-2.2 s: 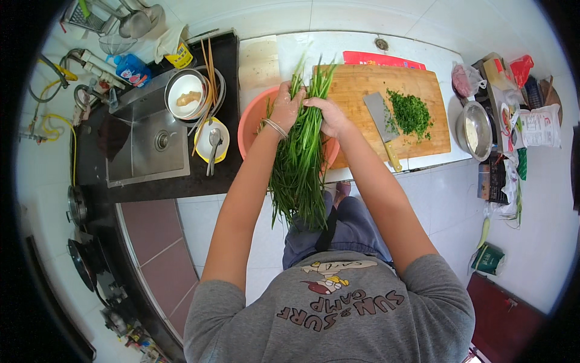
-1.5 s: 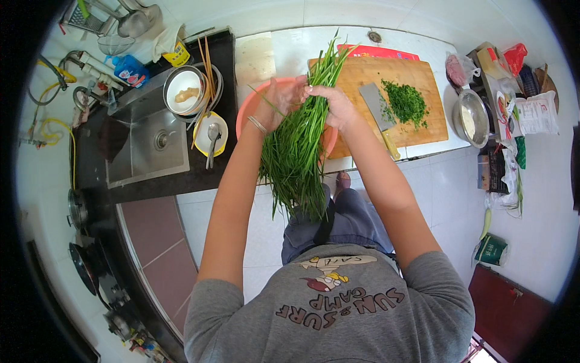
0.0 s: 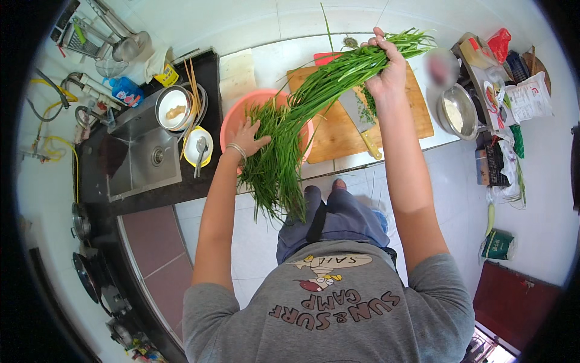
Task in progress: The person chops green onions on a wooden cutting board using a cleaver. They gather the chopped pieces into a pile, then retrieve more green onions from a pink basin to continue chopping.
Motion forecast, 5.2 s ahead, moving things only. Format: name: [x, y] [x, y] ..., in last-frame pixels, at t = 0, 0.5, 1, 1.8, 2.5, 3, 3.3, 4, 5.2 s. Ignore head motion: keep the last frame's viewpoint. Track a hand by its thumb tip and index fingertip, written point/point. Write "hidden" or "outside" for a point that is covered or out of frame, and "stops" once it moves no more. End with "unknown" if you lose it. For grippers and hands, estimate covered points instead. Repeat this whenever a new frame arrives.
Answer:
bunch of green onions: [344, 73] [374, 66] [389, 53] [401, 69] [405, 76] [407, 87] [406, 89] [370, 82] [325, 75]
left hand: [266, 132]/[256, 120] [311, 82]/[299, 74] [313, 115]/[306, 104] [317, 87]/[331, 88] [316, 102]/[329, 109] [314, 80]/[343, 82] [306, 73]/[322, 76] [381, 98]/[367, 66] [337, 84]/[329, 69]
right hand: [380, 37]/[375, 29] [403, 38]/[398, 31] [426, 30]/[420, 23] [440, 48]/[435, 43] [445, 54]/[437, 44] [432, 57]/[422, 47] [427, 63]/[418, 54] [367, 68]/[363, 67] [338, 154]/[345, 153]

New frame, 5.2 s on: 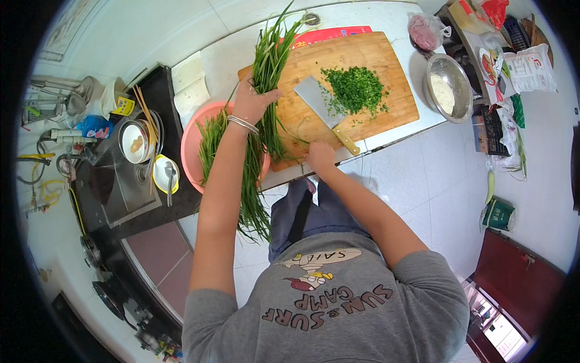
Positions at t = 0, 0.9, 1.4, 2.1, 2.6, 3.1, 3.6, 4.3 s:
bunch of green onions: [266, 82] [269, 94] [284, 98] [289, 92] [280, 94] [290, 91] [296, 94] [293, 91]
cleaver with wooden handle: [323, 105] [323, 105] [323, 105] [322, 102] [320, 96] [340, 96] [353, 89] [331, 108]
left hand: [280, 91]/[270, 72] [279, 103]/[268, 79] [289, 112]/[281, 84] [301, 108]/[291, 86] [290, 108]/[278, 86] [298, 107]/[285, 86] [306, 105]/[293, 86] [303, 106]/[292, 88]
right hand: [307, 152]/[314, 150] [306, 153]/[316, 150] [320, 122]/[321, 120] [336, 121]/[342, 114] [335, 125]/[342, 111] [351, 123]/[350, 123] [366, 112]/[364, 114] [350, 129]/[348, 131]

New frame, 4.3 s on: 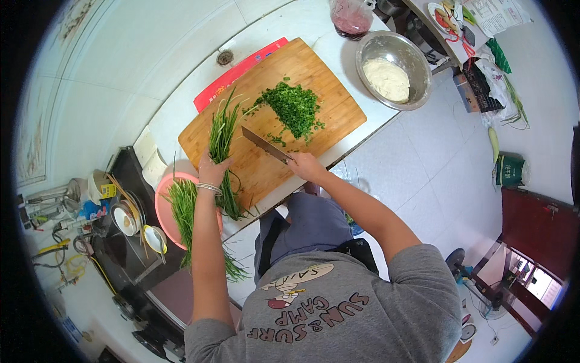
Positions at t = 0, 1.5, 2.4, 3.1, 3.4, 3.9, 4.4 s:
bunch of green onions: [219, 147] [216, 154] [251, 156] [243, 166] [246, 165] [251, 163] [253, 156]
cleaver with wooden handle: [266, 146] [254, 129] [289, 115] [252, 154] [250, 164] [249, 161] [244, 158]
left hand: [232, 158]/[219, 143] [231, 161]/[215, 148] [258, 165]/[247, 149] [253, 181]/[228, 160] [248, 174]/[241, 169] [251, 170]/[249, 171] [249, 168]/[247, 169]
right hand: [290, 161]/[292, 161] [272, 141]/[273, 143] [308, 141]/[307, 135] [275, 178]/[276, 172] [272, 184]/[275, 180] [273, 182]/[276, 180] [266, 180]/[269, 177]

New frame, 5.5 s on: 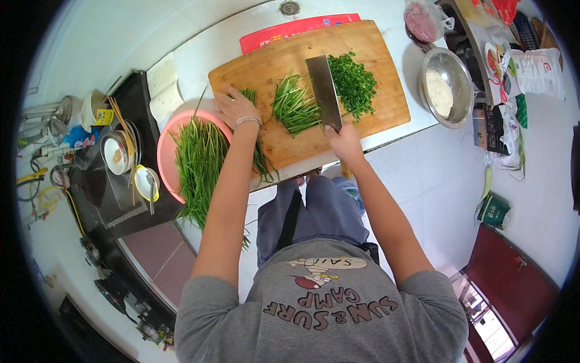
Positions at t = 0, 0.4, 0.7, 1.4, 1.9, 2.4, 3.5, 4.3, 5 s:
bunch of green onions: [295, 105] [306, 101] [308, 104] [282, 112] [294, 119] [301, 114] [302, 103] stops
cleaver with wooden handle: [324, 93] [342, 99] [346, 103] [335, 101] [347, 99] [344, 109] [335, 93] [332, 84] [327, 89]
bundle of cut green onion leaves: [254, 132] [248, 121] stops
left hand: [258, 105]/[225, 85] [310, 127]/[293, 76] [299, 122]/[296, 86] [292, 124]/[257, 115] [281, 119]/[272, 88] [295, 126]/[308, 104] [313, 102]/[311, 88] stops
right hand: [326, 128]/[330, 130] [341, 133]/[344, 133] [345, 137]/[347, 138] [335, 137]/[339, 137] [345, 133]/[349, 138] [342, 140]/[346, 147] [342, 123]/[345, 126] [343, 117]/[345, 119] [337, 119]/[339, 120]

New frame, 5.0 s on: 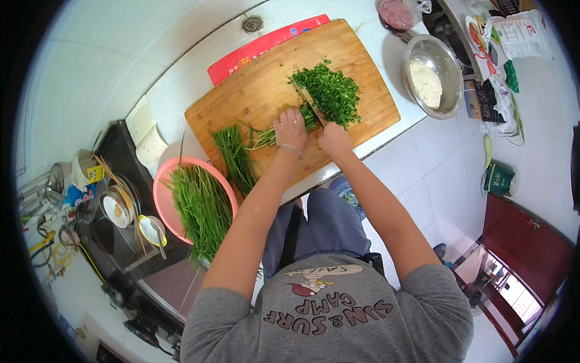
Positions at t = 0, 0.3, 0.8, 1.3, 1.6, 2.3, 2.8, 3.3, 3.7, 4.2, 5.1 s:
cleaver with wooden handle: [310, 103] [316, 86] [311, 103] [316, 106] [311, 107] [306, 106] [314, 93] [303, 105] [302, 83] [316, 104] [296, 86]
left hand: [300, 124]/[295, 109] [301, 122]/[296, 107] [302, 124]/[296, 110] [302, 124]/[297, 108] [302, 124]/[297, 109] [305, 128]/[297, 109] [307, 129]/[297, 111] [306, 128]/[298, 111] [307, 128]/[298, 110] [305, 120]/[299, 106] [312, 124]/[304, 109]
right hand: [325, 134]/[328, 134] [327, 118]/[330, 118] [323, 133]/[325, 134] [328, 140]/[333, 142] [324, 137]/[329, 139] [324, 139]/[327, 140] [326, 126]/[329, 127] [323, 141]/[325, 140] [319, 113]/[322, 115] [332, 134]/[337, 138] [318, 117]/[322, 118]

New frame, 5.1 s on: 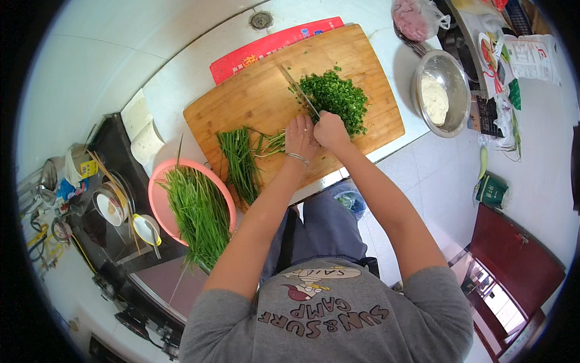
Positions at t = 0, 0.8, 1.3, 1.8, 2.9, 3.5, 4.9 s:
cleaver with wooden handle: [300, 91] [311, 112] [310, 91] [313, 111] [315, 96] [313, 108] [309, 109]
right hand: [321, 125]/[324, 126] [332, 149]/[334, 146] [329, 127]/[331, 127] [336, 145]/[339, 144] [330, 128]/[333, 132] [327, 138]/[332, 139] [329, 144]/[331, 142]

